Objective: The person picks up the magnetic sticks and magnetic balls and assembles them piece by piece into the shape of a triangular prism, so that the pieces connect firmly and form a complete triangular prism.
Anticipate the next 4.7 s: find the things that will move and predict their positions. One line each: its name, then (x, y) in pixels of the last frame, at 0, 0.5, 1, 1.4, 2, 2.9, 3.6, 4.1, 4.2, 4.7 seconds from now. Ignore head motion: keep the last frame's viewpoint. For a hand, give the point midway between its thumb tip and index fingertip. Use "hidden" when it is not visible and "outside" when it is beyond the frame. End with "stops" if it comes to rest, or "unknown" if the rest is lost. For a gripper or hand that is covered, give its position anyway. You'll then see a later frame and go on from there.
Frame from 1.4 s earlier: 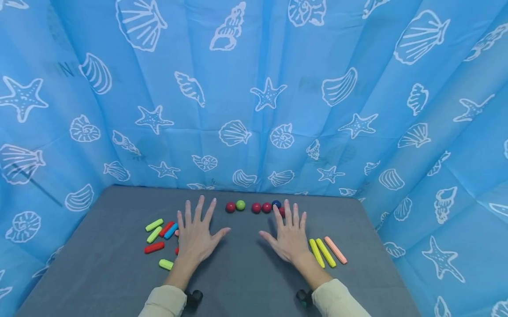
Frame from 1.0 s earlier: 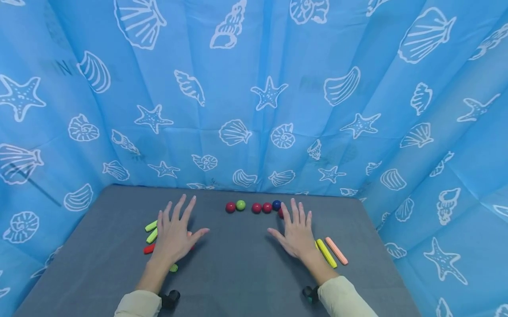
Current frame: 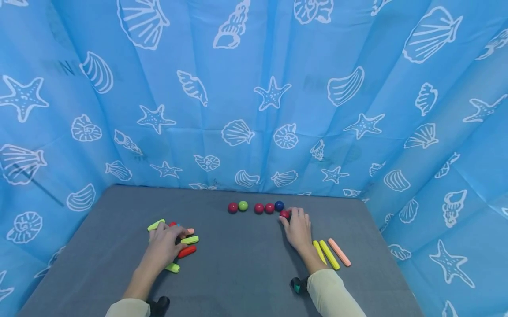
short lime-green magnetic stick: (190, 240) (202, 230) (243, 243) (255, 250) stops
red magnetic ball: (285, 215) (283, 229) (275, 246) (268, 249) stops
red magnetic ball: (233, 208) (233, 208) (233, 208) (233, 208) (233, 207) (229, 216) (240, 248) stops
short red magnetic stick: (187, 252) (187, 252) (187, 252) (187, 252) (187, 252) (187, 252) (187, 252) (187, 252) (187, 252) (195, 244)
left hand: (193, 242) (207, 233) (246, 244) (257, 250) (241, 210) (236, 218) (248, 251) (211, 240) (199, 243) (201, 244)
right hand: (288, 215) (286, 226) (277, 246) (270, 250) stops

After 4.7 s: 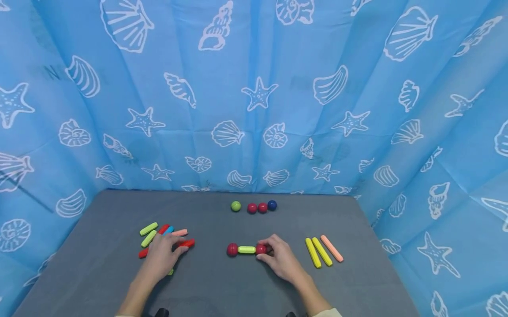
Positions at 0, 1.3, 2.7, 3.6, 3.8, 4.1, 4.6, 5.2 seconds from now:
short lime-green magnetic stick: (247, 249) (247, 250) (245, 254) (239, 244) (240, 242) (240, 238) stops
red magnetic ball: (261, 249) (261, 250) (259, 258) (242, 261) (238, 256) (235, 252) stops
red magnetic ball: (233, 249) (234, 252) (232, 249) (239, 233) (243, 229) stops
short red magnetic stick: (185, 244) (239, 234) (239, 238) (250, 236) stops
dark blue magnetic ball: (272, 205) (272, 205) (268, 224) (265, 239) (266, 243) stops
short peach magnetic stick: (179, 232) (179, 232) (179, 232) (179, 232) (179, 232) (179, 232) (181, 235) (249, 243)
left hand: (194, 245) (245, 237) (242, 249) (244, 246) (245, 256) (233, 247) (182, 237) (251, 244)
right hand: (263, 250) (262, 251) (269, 223) (264, 241) (266, 245) stops

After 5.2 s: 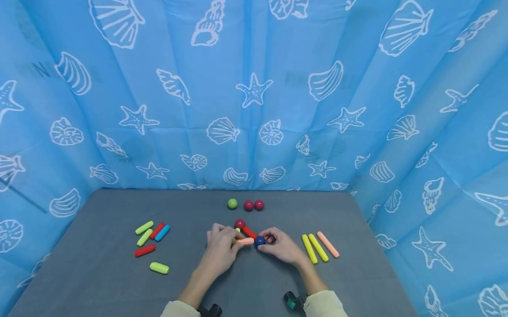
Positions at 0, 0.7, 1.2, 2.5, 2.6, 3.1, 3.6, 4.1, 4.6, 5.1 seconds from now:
short lime-green magnetic stick: (160, 268) (160, 268) (160, 268) (160, 268) (160, 268) (176, 249) (230, 236) (232, 242) stops
left hand: (248, 242) (239, 250) (240, 250) (199, 248) (184, 254) (187, 248) (236, 239) (233, 226) (239, 203) (234, 203)

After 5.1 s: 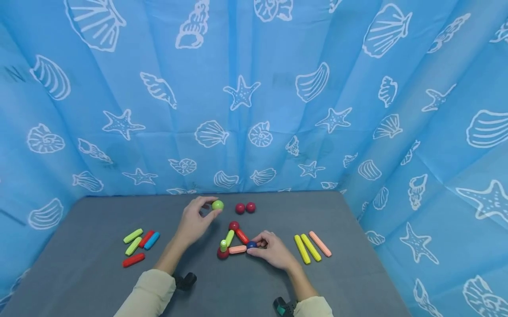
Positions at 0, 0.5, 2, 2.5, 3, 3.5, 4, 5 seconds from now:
red magnetic ball: (223, 254) (223, 254) (223, 234) (224, 234) (224, 234) (224, 234) (224, 234) hidden
red magnetic ball: (234, 226) (234, 226) (252, 232) stops
dark blue magnetic ball: (252, 245) (252, 245) (235, 258) stops
short lime-green magnetic stick: (224, 246) hidden (223, 226) stops
green magnetic ball: (217, 206) (222, 236) (224, 217) stops
short blue magnetic stick: (152, 240) (152, 240) (152, 240) (156, 242) (196, 238) (234, 251) (238, 254) (238, 254)
left hand: (225, 206) (231, 236) (171, 226) (163, 239) (203, 235) (241, 250) (226, 232) (229, 233)
right hand: (255, 247) (255, 247) (255, 233) (256, 234) (256, 234) (255, 234) (254, 234) (254, 209)

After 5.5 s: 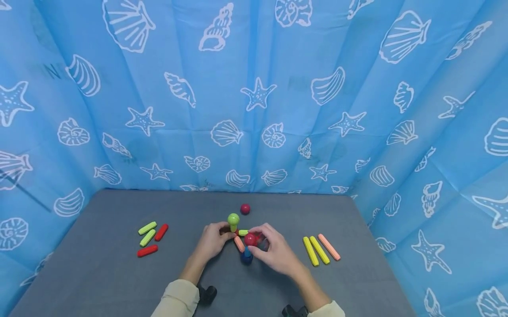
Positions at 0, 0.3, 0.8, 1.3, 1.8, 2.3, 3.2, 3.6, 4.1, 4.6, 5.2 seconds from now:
red magnetic ball: (260, 231) (260, 230) (259, 228) (248, 221) stops
dark blue magnetic ball: (246, 259) (246, 259) (251, 254) (259, 246) (259, 246) (259, 246) (259, 246) hidden hidden hidden hidden
short blue magnetic stick: (248, 252) (248, 252) (253, 249) (261, 239) stops
red magnetic ball: (251, 240) (251, 241) (255, 239) (263, 230) stops
long yellow magnetic stick: (310, 251) (310, 251) (310, 251) (310, 251) (298, 250) (286, 249) (245, 217) (244, 229) (245, 233) (249, 237) (249, 237)
left hand: (240, 231) (240, 231) (240, 233) (240, 242) (240, 242) (240, 242) (240, 242) (240, 242) (241, 242) (238, 242) (162, 246)
right hand: (253, 239) (253, 242) (253, 247) (270, 243) (284, 248) (288, 245) (249, 213) (247, 230) (250, 230) (258, 242) (258, 242)

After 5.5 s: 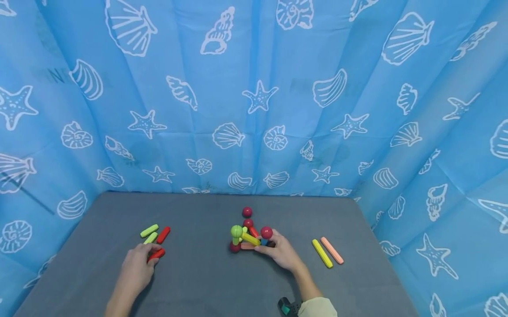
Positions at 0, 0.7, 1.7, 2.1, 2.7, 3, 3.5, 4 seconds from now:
short lime-green magnetic stick: (245, 230) hidden hidden hidden (255, 238) (259, 242) (262, 245) (265, 246)
red magnetic ball: (248, 224) (248, 224) (248, 224) (248, 224) (265, 241) (269, 251) (258, 259) (258, 258)
short red magnetic stick: (253, 232) (253, 232) hidden hidden hidden (252, 255) (249, 248) (251, 245)
dark blue magnetic ball: hidden hidden hidden hidden (249, 260) (238, 252) (239, 237) (244, 234)
short peach magnetic stick: (247, 247) (247, 247) (247, 247) (247, 247) (249, 242) (251, 239) (253, 235) (258, 234)
short lime-green magnetic stick: (236, 240) (236, 240) (236, 240) (236, 240) (249, 234) (256, 232) (266, 227) (272, 229)
green magnetic ball: (237, 232) (237, 232) (237, 232) (237, 232) (243, 220) (257, 217) (269, 218) (275, 221)
short blue magnetic stick: (264, 242) (264, 242) (264, 242) (264, 242) (247, 247) (239, 249) (240, 232) (245, 228)
red magnetic ball: (266, 232) (266, 232) (266, 232) (266, 232) (249, 248) (240, 240) (240, 224) (247, 218)
long yellow magnetic stick: (250, 239) (250, 239) (250, 239) (250, 239) (242, 242) (248, 240) (253, 229) (258, 228)
short red magnetic stick: (156, 254) (246, 221) (252, 232) (250, 234) (245, 233) (249, 228) (254, 221) (261, 219)
left hand: (165, 253) (250, 221) (260, 234) (237, 248) (248, 249) (245, 250) (233, 234) (169, 232)
right hand: (260, 245) (260, 244) (260, 243) (259, 252) (262, 242) (265, 249) (267, 232) (272, 232)

